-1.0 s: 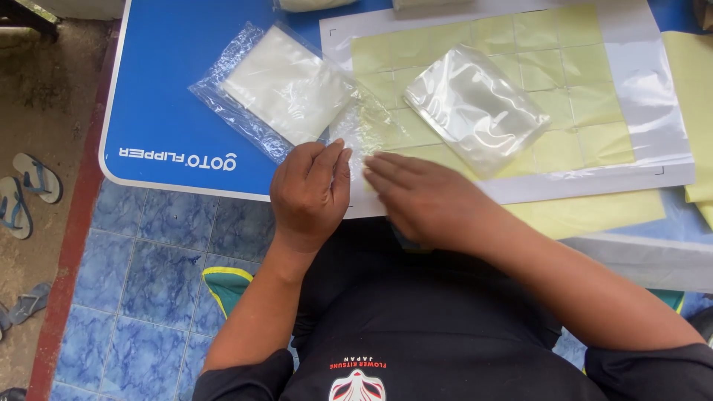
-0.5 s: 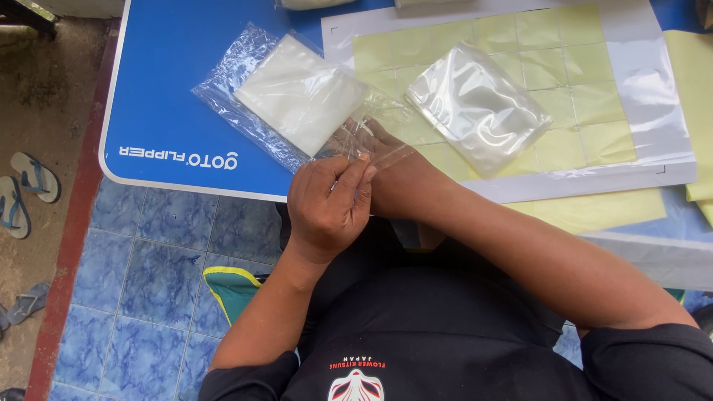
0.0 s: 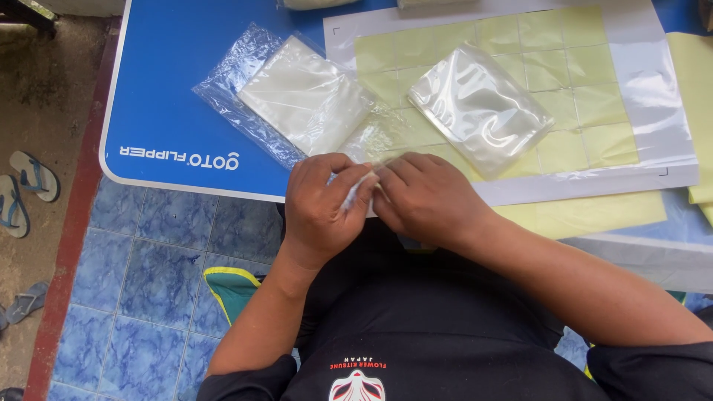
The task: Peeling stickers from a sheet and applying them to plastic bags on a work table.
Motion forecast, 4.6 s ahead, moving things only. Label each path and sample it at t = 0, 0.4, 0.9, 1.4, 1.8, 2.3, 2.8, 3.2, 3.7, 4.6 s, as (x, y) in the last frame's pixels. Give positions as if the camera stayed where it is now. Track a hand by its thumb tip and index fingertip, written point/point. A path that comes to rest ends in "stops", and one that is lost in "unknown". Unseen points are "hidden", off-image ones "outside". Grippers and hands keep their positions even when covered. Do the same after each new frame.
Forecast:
stack of clear plastic bags: (480, 109) (480, 109) (480, 109) (480, 109) (480, 109) (480, 101) (473, 116) (474, 102) (403, 150) (384, 140)
left hand: (377, 179)/(367, 168) (370, 170)/(352, 150) (345, 149)/(345, 150) (343, 144)/(343, 149) (341, 143)/(343, 147) (354, 151)/(348, 155) (369, 155)/(360, 164) (380, 161)/(370, 159) (376, 127)/(388, 114) (353, 124)/(361, 102)
right hand: (371, 192)/(381, 174) (384, 195)/(382, 176) (357, 184)/(347, 156) (349, 186)/(343, 143) (350, 185)/(345, 144) (430, 129)/(439, 105) (465, 132)/(509, 96) (489, 111)/(520, 103) (415, 156)/(426, 139) (422, 162)/(425, 121)

